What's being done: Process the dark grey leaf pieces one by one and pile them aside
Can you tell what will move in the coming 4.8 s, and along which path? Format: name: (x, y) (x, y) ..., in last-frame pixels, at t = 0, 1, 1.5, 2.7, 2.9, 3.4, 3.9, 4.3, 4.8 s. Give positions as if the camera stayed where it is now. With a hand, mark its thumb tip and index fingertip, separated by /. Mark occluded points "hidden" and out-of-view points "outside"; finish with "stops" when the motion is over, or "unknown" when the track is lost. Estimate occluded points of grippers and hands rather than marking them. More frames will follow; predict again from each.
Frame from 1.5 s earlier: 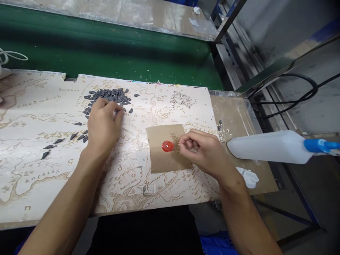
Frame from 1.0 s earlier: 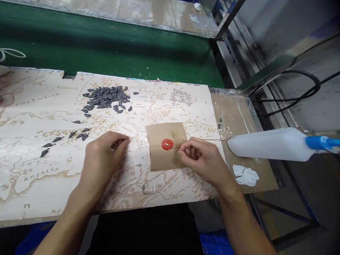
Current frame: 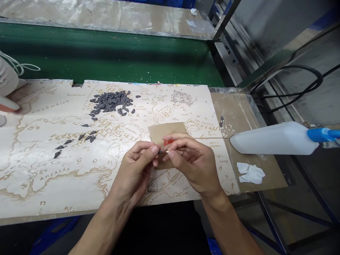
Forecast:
dark grey leaf piece: (159, 151) (159, 152) (160, 152) (160, 157) (160, 155) (99, 137) (90, 139) (81, 141) (81, 141)
left hand: (161, 145)/(155, 147) (163, 144)/(155, 147) (163, 145)/(155, 147) (169, 153)/(168, 162) (169, 154)/(168, 163) (98, 140)/(97, 141) unknown
right hand: (166, 152)/(168, 154) (163, 152)/(163, 154) (163, 151)/(163, 153) (167, 159)/(165, 158) (166, 160)/(163, 158) (188, 110)/(188, 103) (183, 108)/(183, 105) (178, 107)/(175, 107) (176, 108)/(175, 110)

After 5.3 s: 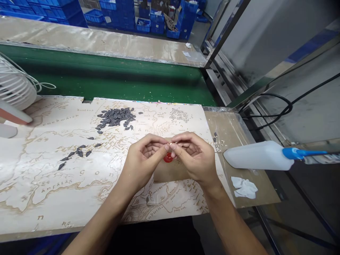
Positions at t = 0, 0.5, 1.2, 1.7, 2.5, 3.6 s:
dark grey leaf piece: hidden hidden hidden hidden (156, 163) (172, 166)
tiny metal pin: (170, 144) (168, 151) (171, 157) (172, 158) (173, 158) (174, 166)
left hand: (175, 148)/(171, 145) (172, 153)/(168, 155) (174, 161)/(170, 163) (176, 161)/(171, 160) (157, 161)/(155, 163) (175, 165)/(175, 165)
right hand: (169, 145)/(171, 141) (170, 152)/(172, 150) (173, 152)/(174, 151) (173, 156)/(172, 158) (177, 157)/(174, 159) (175, 163)/(174, 166)

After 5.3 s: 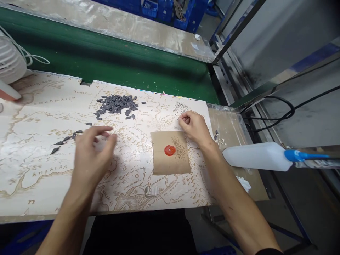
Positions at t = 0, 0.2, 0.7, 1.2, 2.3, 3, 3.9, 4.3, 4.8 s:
dark grey leaf piece: hidden hidden hidden hidden (143, 128) (179, 160) (178, 127) (166, 141) (150, 137)
tiny metal pin: (180, 118) (169, 133) (171, 144) (178, 148) (180, 156) (182, 160) hidden hidden hidden
left hand: (118, 134)/(116, 129) (161, 138)/(162, 137) (170, 143)/(172, 148) (137, 122)/(137, 117) (146, 125)/(146, 128) (183, 159)/(183, 160) (142, 135)/(140, 133) (172, 142)/(172, 142) (151, 139)/(150, 138)
right hand: (181, 120)/(180, 122) (172, 134)/(171, 135) (172, 144)/(172, 145) (182, 147)/(180, 151) (181, 156)/(181, 161) (183, 160)/(183, 162) (182, 123)/(180, 125) (165, 141)/(171, 141) (185, 130)/(185, 130)

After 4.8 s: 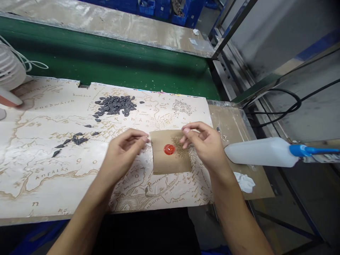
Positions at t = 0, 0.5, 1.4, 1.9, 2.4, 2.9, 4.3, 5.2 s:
tiny metal pin: hidden hidden (183, 147) hidden hidden hidden (171, 179) (174, 150)
left hand: (148, 139)/(148, 138) (88, 133)/(87, 133) (174, 147)/(173, 146) (156, 156)/(153, 152) (122, 154)/(120, 152) (124, 159)/(123, 157) (178, 179)/(172, 183) (156, 162)/(158, 161)
right hand: (182, 128)/(182, 129) (189, 115)/(188, 116) (184, 144)/(185, 148) (196, 149)/(197, 152) (129, 196)/(128, 196) (129, 192)/(129, 194) (169, 180)/(172, 180) (177, 147)/(175, 151)

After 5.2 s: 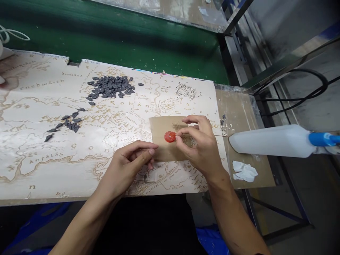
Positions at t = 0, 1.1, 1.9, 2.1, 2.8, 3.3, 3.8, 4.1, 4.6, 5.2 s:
dark grey leaf piece: (155, 149) (177, 153) (174, 153) (173, 152) (85, 127) (82, 129) stops
tiny metal pin: (175, 137) (180, 153) (177, 152) (175, 151) hidden hidden hidden hidden hidden hidden
tiny metal pin: hidden hidden hidden hidden hidden (179, 109) (175, 122) (175, 124) (174, 134) (174, 137)
left hand: (155, 149)/(158, 148) (179, 153)/(181, 152) (176, 152)/(177, 150) (175, 151)/(176, 149) (99, 123)/(96, 120) (150, 118)/(150, 116) (175, 124)/(177, 124) (178, 125)/(176, 127) (123, 97)/(120, 96) (120, 111)/(119, 112)
right hand: (179, 134)/(176, 138) (179, 152)/(182, 154) (177, 151)/(177, 153) (175, 151)/(174, 152) (183, 104)/(178, 104) (177, 102)/(179, 107) (171, 121)/(177, 121) (169, 124)/(175, 123) (177, 135)/(176, 140) (178, 137)/(176, 141)

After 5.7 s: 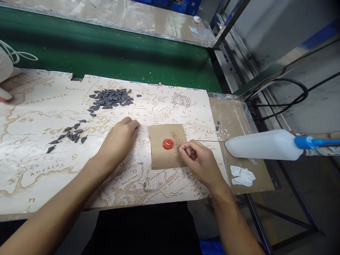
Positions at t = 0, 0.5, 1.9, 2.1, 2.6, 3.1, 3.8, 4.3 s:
dark grey leaf piece: (138, 127) (150, 133) (175, 162) (175, 161) (147, 141) (91, 129) (87, 131) (87, 131)
tiny metal pin: (179, 149) (183, 152) (175, 162) (175, 161) hidden hidden hidden hidden
left hand: (136, 129)/(139, 131) (150, 134)/(146, 133) (177, 161)/(175, 161) (176, 161)/(174, 159) (144, 140)/(142, 139) (85, 133)/(86, 128) (171, 135)/(169, 139) (148, 125)/(150, 125)
right hand: (182, 149)/(181, 154) (185, 152)/(185, 157) (176, 161)/(175, 162) (176, 161)/(175, 161) (187, 131)/(186, 127) (191, 110)/(188, 111) (173, 135)/(167, 139) (175, 137)/(174, 138)

